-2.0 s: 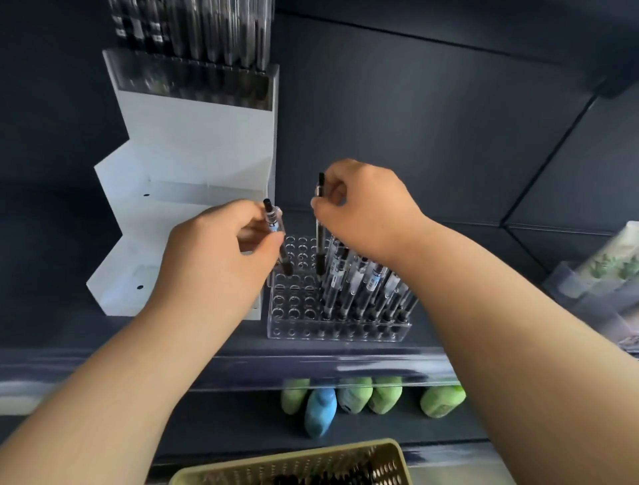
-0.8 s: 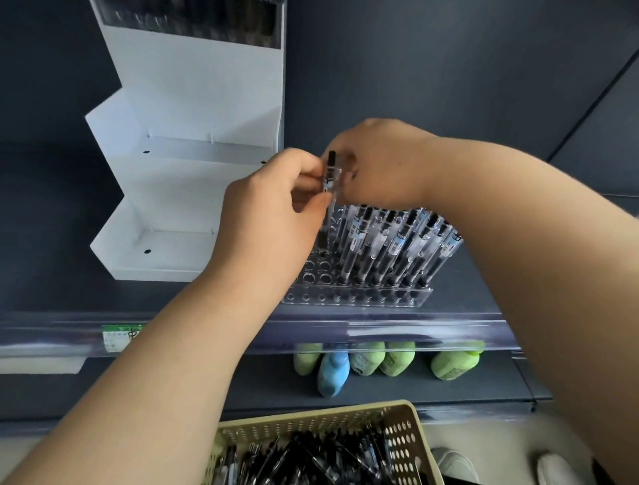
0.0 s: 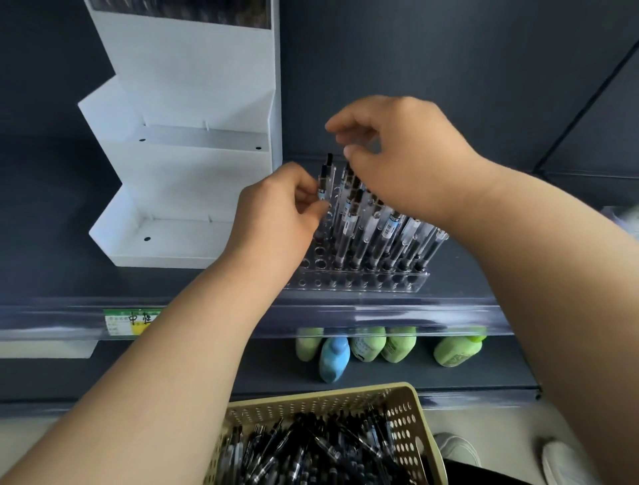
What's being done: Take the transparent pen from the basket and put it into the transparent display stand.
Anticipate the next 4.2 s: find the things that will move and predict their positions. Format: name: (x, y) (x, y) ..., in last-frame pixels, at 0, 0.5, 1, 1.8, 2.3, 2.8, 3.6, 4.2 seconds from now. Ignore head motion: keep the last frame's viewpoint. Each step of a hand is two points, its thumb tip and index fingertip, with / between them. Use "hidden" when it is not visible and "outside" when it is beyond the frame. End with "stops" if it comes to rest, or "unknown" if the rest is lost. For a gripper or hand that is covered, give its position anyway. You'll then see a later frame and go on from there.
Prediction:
transparent pen with black grip: hidden hidden hidden hidden (260, 436) (293, 450) (286, 430) (300, 199)
transparent pen with black grip: hidden hidden hidden hidden hidden (318, 459) (332, 456) (363, 199)
left hand: (325, 199)/(320, 193) (296, 318)/(300, 268) outside outside/(228, 446) (264, 458)/(256, 444) (311, 470)/(311, 460) (291, 442)/(289, 416) (318, 192)/(310, 177)
right hand: (355, 141)/(323, 121) (374, 362)/(354, 323) outside outside/(347, 476) outside (314, 460)/(315, 468) (337, 435)/(332, 431) (378, 155)/(378, 147)

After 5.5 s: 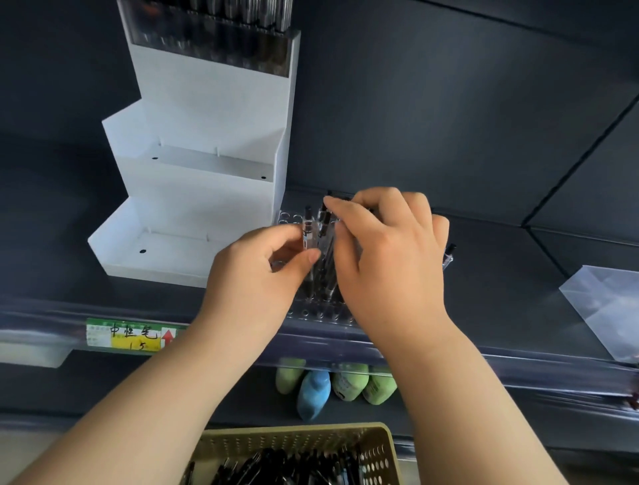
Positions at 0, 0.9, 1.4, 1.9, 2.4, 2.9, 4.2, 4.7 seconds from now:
transparent pen with black grip: (309, 248) (316, 268) stops
left hand: (319, 247)/(318, 240) (296, 296)/(298, 266) outside outside outside/(280, 451) outside/(286, 449) outside outside
right hand: (347, 218)/(331, 195) (352, 301)/(326, 273) outside outside outside/(341, 475) outside outside outside

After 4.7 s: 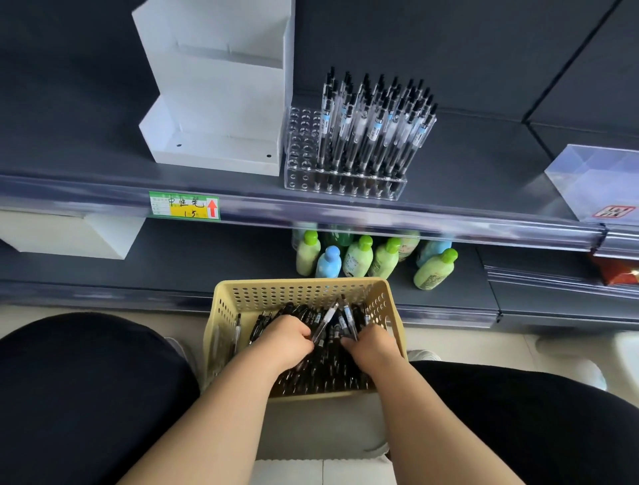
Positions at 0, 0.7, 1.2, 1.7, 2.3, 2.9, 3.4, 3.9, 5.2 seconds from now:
transparent pen with black grip: (323, 326) (308, 255) (271, 87) (274, 70) (276, 77) (281, 74) (291, 79) (304, 98) (310, 106)
transparent pen with black grip: (351, 323) (361, 281) (401, 87) (329, 45) (310, 73) (308, 103) (311, 105) hidden hidden
left hand: (311, 341)/(313, 337) (318, 290)/(316, 261) (294, 119)/(286, 100) (286, 81)/(277, 56) (285, 90)/(283, 68) (286, 89)/(286, 70) (291, 91)/(292, 67) (300, 110)/(300, 91) (303, 117)/(301, 111)
right hand: (343, 337)/(357, 342) (354, 277)/(355, 287) (411, 76)/(421, 76) (337, 12)/(342, 1) (315, 44)/(315, 40) (313, 67)/(322, 80) (320, 72)/(332, 74) (317, 60)/(309, 82) (331, 28)/(311, 35)

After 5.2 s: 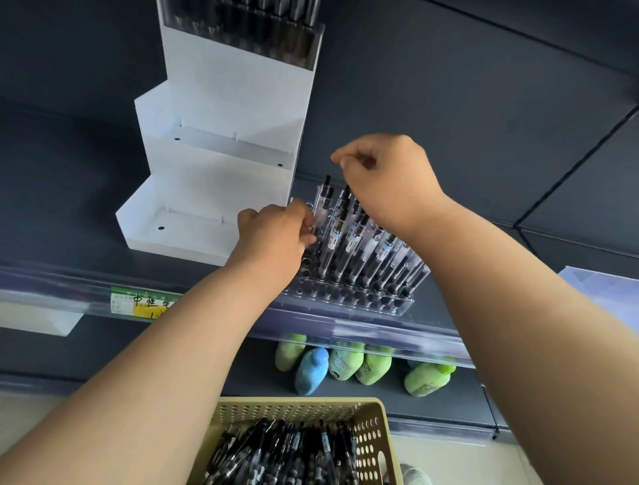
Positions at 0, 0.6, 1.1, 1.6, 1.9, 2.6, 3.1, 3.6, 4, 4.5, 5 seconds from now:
transparent pen with black grip: hidden hidden hidden hidden hidden hidden (310, 456) (279, 406) (288, 265) (279, 204) (278, 206)
transparent pen with black grip: hidden hidden hidden hidden hidden hidden (339, 453) (359, 441) (396, 314) (333, 217) (322, 228)
left hand: (308, 223)/(307, 216) (259, 343)/(271, 317) outside outside/(268, 451) (262, 481)/(261, 450) outside/(261, 472) (290, 478)/(291, 475) (294, 463)/(294, 432) (301, 295)/(298, 269) (288, 218)/(291, 215) (287, 220)/(289, 215)
right hand: (353, 155)/(330, 155) (361, 380)/(346, 361) outside outside/(341, 481) outside/(350, 476) outside outside (331, 471)/(333, 478) (384, 294)/(382, 309) (333, 203)/(348, 198) (320, 214)/(340, 187)

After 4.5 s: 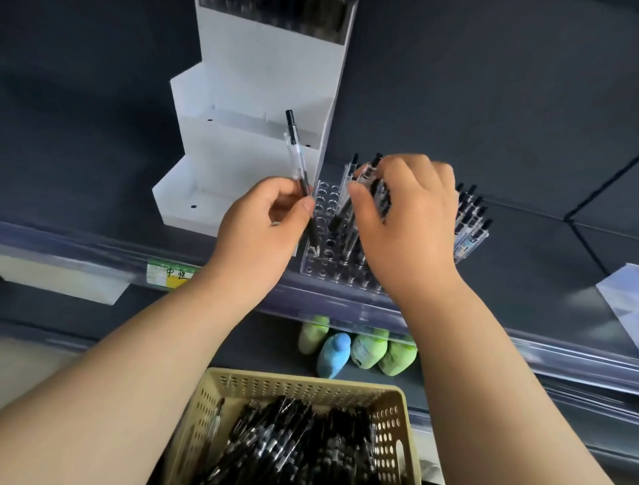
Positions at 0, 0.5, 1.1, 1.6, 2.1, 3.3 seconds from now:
transparent pen with black grip: (302, 180) (305, 182) (325, 193) (335, 198) (345, 208) (344, 209)
transparent pen with black grip: (355, 194) (344, 206) (344, 206) hidden hidden hidden
left hand: (310, 195)/(314, 192) (310, 198)/(312, 192) (326, 211)/(325, 199) (330, 215)/(331, 203) (337, 235)/(327, 223) (334, 232)/(327, 228)
right hand: (357, 179)/(373, 176) (344, 193)/(365, 165) (354, 190)/(367, 171) (372, 177)/(363, 170) (377, 193)/(362, 181) (379, 198)/(366, 181)

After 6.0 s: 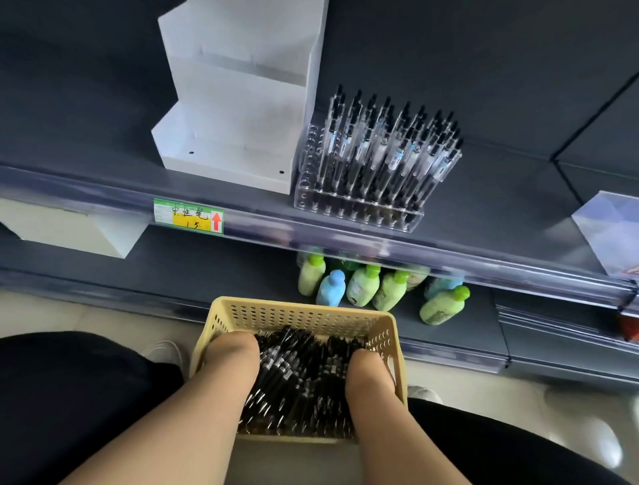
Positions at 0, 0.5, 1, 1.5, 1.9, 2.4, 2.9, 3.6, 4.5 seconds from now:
transparent pen with black grip: hidden hidden (255, 321) (276, 318) (291, 322) (277, 207) (296, 101) (293, 98) (313, 114)
transparent pen with black grip: hidden hidden hidden (348, 351) (339, 329) (381, 254) (334, 50) (320, 99) (327, 117)

